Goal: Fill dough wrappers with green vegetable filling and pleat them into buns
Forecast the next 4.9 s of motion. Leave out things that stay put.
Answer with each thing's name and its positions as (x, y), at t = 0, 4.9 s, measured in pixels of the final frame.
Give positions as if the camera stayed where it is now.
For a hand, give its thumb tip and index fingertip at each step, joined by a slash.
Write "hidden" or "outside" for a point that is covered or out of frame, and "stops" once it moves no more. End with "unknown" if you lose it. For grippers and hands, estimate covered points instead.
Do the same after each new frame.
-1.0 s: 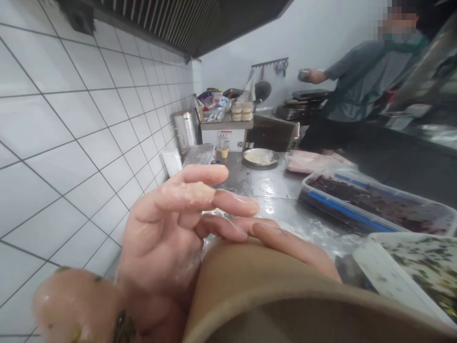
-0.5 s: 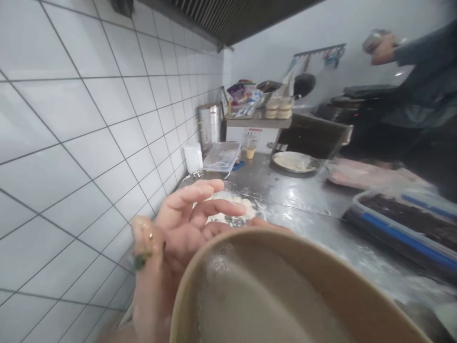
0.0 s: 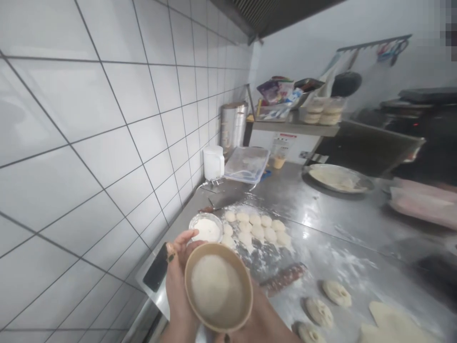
brown paper bowl: (218, 288) (224, 213)
left hand: (172, 244)/(190, 233) outside

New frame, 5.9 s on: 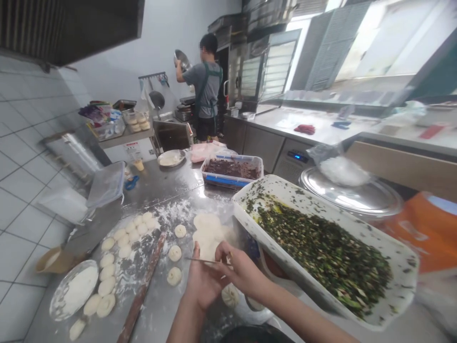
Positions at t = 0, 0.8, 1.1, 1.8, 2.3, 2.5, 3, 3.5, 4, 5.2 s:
metal filling spatula: (211, 262) hidden hidden hidden (331, 230) (333, 236) (338, 250) (323, 231) hidden (327, 236)
dough wrapper for a vegetable bun: (213, 250) (231, 254) (246, 248) (306, 234) (281, 223) (278, 225) (275, 224) (309, 233) (284, 226) (305, 231)
right hand: (221, 261)/(222, 260) (347, 242)/(336, 243) (337, 256)/(331, 260) (372, 234)/(350, 231) (376, 247)/(337, 233) (341, 247)/(313, 240) (352, 252)/(333, 249) (372, 253)/(334, 235) (344, 253)/(317, 245) (386, 269)/(340, 241)

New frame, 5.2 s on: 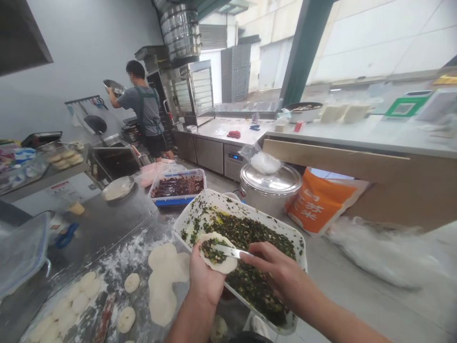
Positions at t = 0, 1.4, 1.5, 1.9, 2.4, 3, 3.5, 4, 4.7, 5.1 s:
metal filling spatula: (232, 252) (323, 273) (324, 273) (335, 271) (341, 271) hidden hidden hidden hidden (340, 271)
dough wrapper for a vegetable bun: (217, 252) (237, 276) (236, 275) (240, 278) (240, 266) (238, 258) (241, 262) (233, 238) (235, 256) (232, 242)
left hand: (205, 236)/(212, 232) (230, 254)/(235, 245) (233, 255)/(235, 246) (244, 260)/(245, 254) (238, 251)/(237, 242) (241, 250)/(242, 241) (244, 255)/(246, 246) (232, 235)/(235, 225) (243, 261)/(245, 247) (235, 245)/(234, 229)
right hand: (271, 270)/(239, 256) (239, 252)/(240, 255) (239, 252)/(240, 256) (241, 252)/(239, 251) (241, 247)/(239, 248) (240, 239)/(240, 241) (245, 249)/(237, 243) (243, 224)/(244, 227) (241, 246)/(236, 242) (241, 234)/(240, 235)

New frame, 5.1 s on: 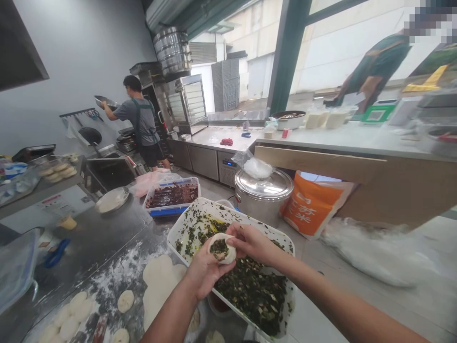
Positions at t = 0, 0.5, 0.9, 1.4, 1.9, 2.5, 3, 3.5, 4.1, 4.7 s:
metal filling spatula: (319, 272) (318, 274) (318, 273) (315, 271) (299, 270) (314, 279) (277, 272) hidden hidden (244, 241)
dough wrapper for a vegetable bun: (221, 250) (228, 257) (229, 259) (222, 249) (224, 242) (229, 257) (227, 260) (245, 282) (253, 291) (249, 285)
left hand: (223, 253)/(223, 237) (231, 264)/(232, 246) (233, 257)/(235, 247) (209, 230)/(221, 233) (210, 228)/(219, 227) (217, 239)/(225, 240) (214, 240)/(223, 243) (220, 247)/(246, 261) (226, 245)/(259, 266) (230, 245)/(255, 265)
right hand: (230, 241)/(230, 242) (237, 253)/(236, 252) (236, 253)/(230, 246) (230, 241)/(227, 242) (233, 263)/(223, 257) (241, 248)/(242, 251) (287, 262)/(288, 255) (291, 261)/(292, 264) (258, 264)/(253, 263) (249, 237)/(256, 239)

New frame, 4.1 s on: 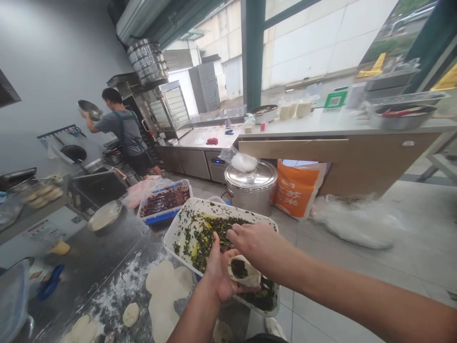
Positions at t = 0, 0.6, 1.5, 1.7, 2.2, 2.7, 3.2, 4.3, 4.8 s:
metal filling spatula: hidden (229, 228) (231, 242) (233, 230) (254, 235) (275, 239) (276, 237) (278, 237) (280, 235)
dough wrapper for a vegetable bun: (243, 272) (240, 268) (241, 270) (238, 271) (220, 257) (217, 258) (221, 252) (219, 255) (219, 243)
left hand: (216, 236)/(247, 249) (220, 235)/(244, 249) (235, 243)/(242, 254) (233, 242)/(241, 254) (217, 250)/(218, 242) (217, 249)/(218, 244) (220, 241)/(220, 237) (223, 252)/(221, 237) (219, 233)/(218, 228)
right hand: (242, 246)/(238, 246) (233, 224)/(238, 224) (243, 229)/(246, 229) (244, 224)/(246, 225) (266, 235)/(270, 241) (221, 248)/(215, 251) (227, 242)/(228, 247) (224, 245)/(224, 247) (223, 233)/(226, 235)

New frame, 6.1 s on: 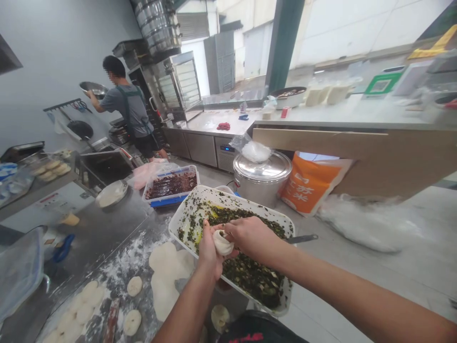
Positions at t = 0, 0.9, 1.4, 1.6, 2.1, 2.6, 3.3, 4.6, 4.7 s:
metal filling spatula: (298, 239) (302, 244) (304, 244) (305, 245) (308, 245) (310, 249) (312, 250) (309, 246) (309, 247)
dough wrapper for a vegetable bun: (223, 242) (224, 251) (223, 248) (224, 247) (224, 249) (225, 253) (224, 261) stops
left hand: (207, 220)/(226, 226) (208, 226)/(231, 238) (208, 229)/(228, 236) (206, 228)/(230, 231) (205, 232)/(225, 233) (204, 234)/(233, 240) (204, 235)/(231, 249) (204, 234)/(234, 247) (203, 236)/(228, 239)
right hand: (231, 237)/(230, 237) (238, 247)/(237, 248) (234, 241)/(233, 243) (234, 239)/(233, 244) (235, 240)/(236, 246) (236, 239)/(228, 238) (234, 247)/(235, 255) (236, 248)/(232, 252) (236, 248)/(237, 256)

